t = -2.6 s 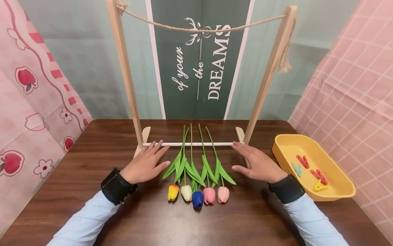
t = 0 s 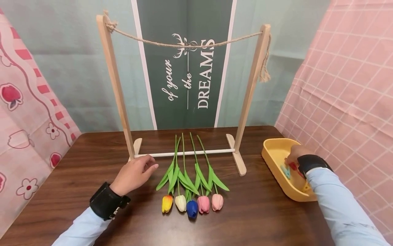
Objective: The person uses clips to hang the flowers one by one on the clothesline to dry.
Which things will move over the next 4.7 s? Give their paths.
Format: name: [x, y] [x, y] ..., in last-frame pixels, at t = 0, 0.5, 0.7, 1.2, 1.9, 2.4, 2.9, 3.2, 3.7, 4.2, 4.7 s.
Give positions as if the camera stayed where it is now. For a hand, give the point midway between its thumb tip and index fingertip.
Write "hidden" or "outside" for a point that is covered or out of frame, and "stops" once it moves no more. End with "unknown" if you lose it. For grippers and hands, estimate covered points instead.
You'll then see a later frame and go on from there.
red clothespin: [292, 165] [292, 165] [292, 165] [292, 164] [288, 139] [265, 135] [243, 140] [239, 142] [235, 147] stops
left hand: [159, 167] [159, 167] [159, 167] [158, 167] [157, 168] [158, 167] [158, 168] [159, 168] [164, 166] [172, 163] [178, 165]
right hand: [296, 166] [296, 164] [295, 164] [296, 164] [292, 141] [270, 136] [247, 141] [243, 143] [237, 148] stops

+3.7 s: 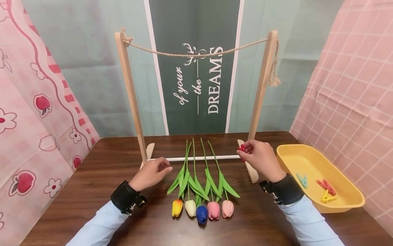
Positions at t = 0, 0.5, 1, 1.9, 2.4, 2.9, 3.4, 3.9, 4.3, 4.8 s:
yellow-orange tulip: [183, 179] [183, 179] [183, 178] [178, 174] [173, 162] [171, 153] [170, 139] [165, 129] [161, 121] [158, 118]
red clothespin: [243, 151] [242, 151] [242, 151] [240, 152] [238, 154] [237, 153] [236, 154] [235, 154] [235, 154] [229, 141]
left hand: [174, 170] [182, 166] [187, 169] [182, 162] [177, 152] [175, 144] [174, 132] [170, 123] [166, 116] [162, 112]
right hand: [246, 153] [245, 153] [246, 153] [244, 154] [243, 155] [241, 155] [240, 157] [238, 157] [238, 158] [232, 143]

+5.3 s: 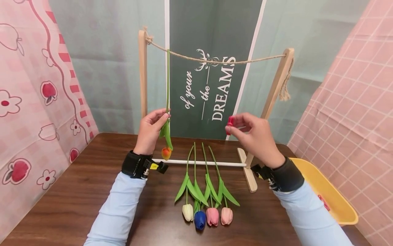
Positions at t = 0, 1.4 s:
red clothespin: [230, 124] [188, 39]
right hand: [232, 125] [191, 32]

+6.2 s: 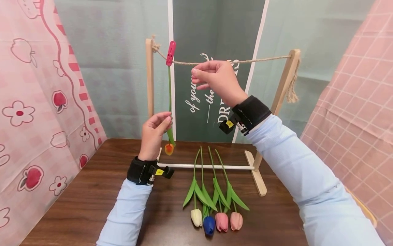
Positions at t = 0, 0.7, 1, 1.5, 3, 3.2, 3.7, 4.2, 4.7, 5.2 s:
left hand: [174, 115] [176, 116] [178, 117] [184, 120] [196, 152] [194, 159] [194, 168] [193, 171] [191, 170] [190, 171]
right hand: [196, 70] [215, 94] [223, 105] [239, 124] [265, 154] [269, 155] [290, 154] [311, 160] [317, 181] [317, 191]

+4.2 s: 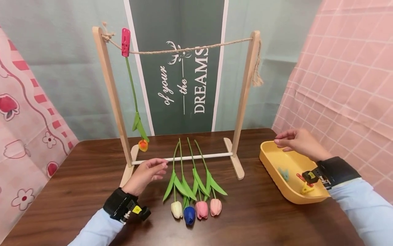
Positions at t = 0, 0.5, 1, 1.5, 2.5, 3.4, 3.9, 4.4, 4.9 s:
light blue clothespin: [284, 174] [284, 174] [284, 174] [284, 174] hidden [281, 152] [262, 148] [243, 150] [231, 153]
left hand: [169, 166] [167, 165] [166, 166] [166, 167] [166, 167] [169, 166] [169, 166] [175, 168] [178, 170]
right hand: [281, 142] [288, 162] [289, 170] [289, 174] unknown

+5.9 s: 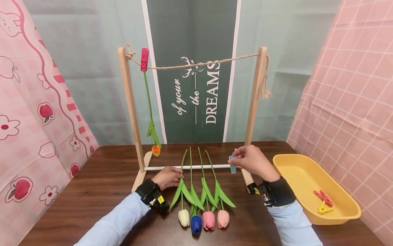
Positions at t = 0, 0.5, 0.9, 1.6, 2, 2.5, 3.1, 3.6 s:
white tulip: [182, 186] [178, 181] [178, 177] [177, 163] [175, 154] [173, 144] [169, 134] [167, 130]
light blue clothespin: [233, 164] [232, 164] [230, 164] [225, 156] [217, 139] [202, 115] [187, 88] [176, 69]
left hand: [186, 177] [181, 171] [181, 165] [180, 152] [178, 145] [175, 134] [172, 123] [170, 119]
right hand: [236, 162] [235, 162] [233, 160] [228, 152] [220, 135] [206, 110] [191, 82] [180, 61]

